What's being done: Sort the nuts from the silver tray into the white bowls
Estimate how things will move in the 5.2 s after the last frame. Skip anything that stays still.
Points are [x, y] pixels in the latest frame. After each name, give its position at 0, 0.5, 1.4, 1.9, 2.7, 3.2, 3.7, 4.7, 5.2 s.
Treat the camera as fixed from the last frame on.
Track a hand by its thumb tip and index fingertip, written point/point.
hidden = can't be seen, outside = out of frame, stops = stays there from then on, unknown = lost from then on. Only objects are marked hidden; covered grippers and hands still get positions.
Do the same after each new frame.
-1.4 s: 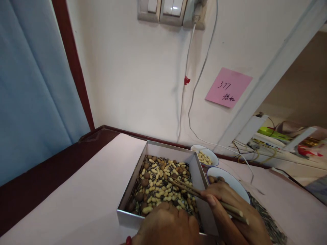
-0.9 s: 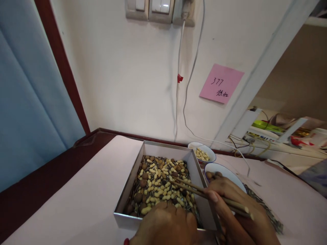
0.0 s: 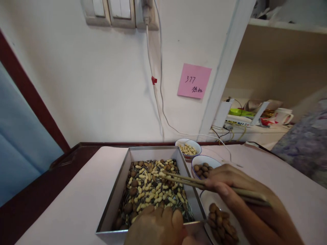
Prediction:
pair of wooden chopsticks: [209, 185] [234, 161] [198, 188] [229, 180] [197, 185] [203, 183] [229, 159] [204, 190] [201, 192]
pale peanut: hidden hidden [175, 180] [170, 165] hidden hidden hidden hidden hidden
pale peanut: hidden hidden hidden hidden [172, 177] [172, 176] [187, 143] hidden hidden
right hand: [219, 185]/[212, 194] [243, 162]/[232, 161] [197, 185]/[197, 198] [240, 176]/[227, 181] [198, 183]/[197, 196] [203, 180]/[203, 194] [241, 162]/[231, 164] [203, 189]/[201, 200] [201, 189]/[203, 204]

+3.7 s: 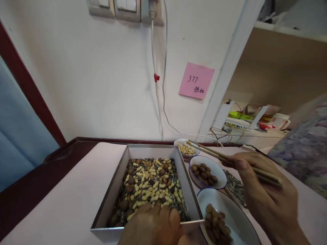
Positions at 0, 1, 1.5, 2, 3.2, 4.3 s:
pair of wooden chopsticks: [229, 161] [203, 191] [200, 192] [201, 193] [218, 159] [197, 188]
right hand: [241, 164]/[231, 165] [202, 189]/[200, 200] [201, 189]/[202, 205] [202, 191]/[202, 207] [224, 159]/[217, 159] [201, 182]/[200, 197]

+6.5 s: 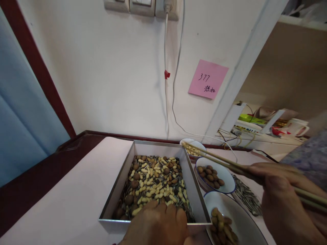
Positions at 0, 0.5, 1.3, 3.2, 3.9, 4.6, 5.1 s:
pair of wooden chopsticks: [243, 171] [222, 188] [203, 186] [258, 208] [213, 190] [210, 191] [207, 189]
left hand: [182, 219]/[176, 226] [181, 218]/[176, 227] [182, 220]/[176, 225] [172, 220]/[174, 227] [178, 219]/[175, 227] [139, 145]/[132, 126] [136, 153]/[141, 140]
right hand: [262, 174]/[248, 171] [228, 187]/[218, 188] [205, 183]/[203, 196] [278, 216]/[263, 208] [212, 187]/[212, 199] [210, 188]/[209, 202] [208, 186]/[210, 202]

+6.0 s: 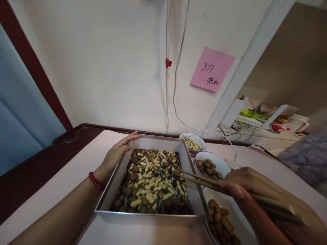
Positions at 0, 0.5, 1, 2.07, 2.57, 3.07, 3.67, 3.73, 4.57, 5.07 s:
pair of wooden chopsticks: [230, 191] [224, 191] [218, 192] [235, 193] hidden hidden [204, 196] [201, 193] [194, 196] [204, 195]

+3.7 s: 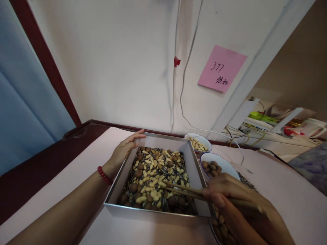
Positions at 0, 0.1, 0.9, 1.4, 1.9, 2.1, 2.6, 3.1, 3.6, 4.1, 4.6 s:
pair of wooden chopsticks: [212, 197] [209, 194] [201, 195] [213, 196] [246, 178] [258, 171] [215, 179] [226, 183] [259, 168] [223, 187] [222, 186]
right hand: [213, 194]/[210, 206] [212, 192]/[208, 204] [203, 194]/[198, 204] [217, 194]/[209, 200] unknown

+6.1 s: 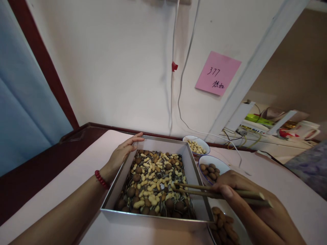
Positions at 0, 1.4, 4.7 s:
pair of wooden chopsticks: [221, 193] [246, 178] hidden
right hand: [222, 189]/[220, 201] [256, 176]/[241, 174] unknown

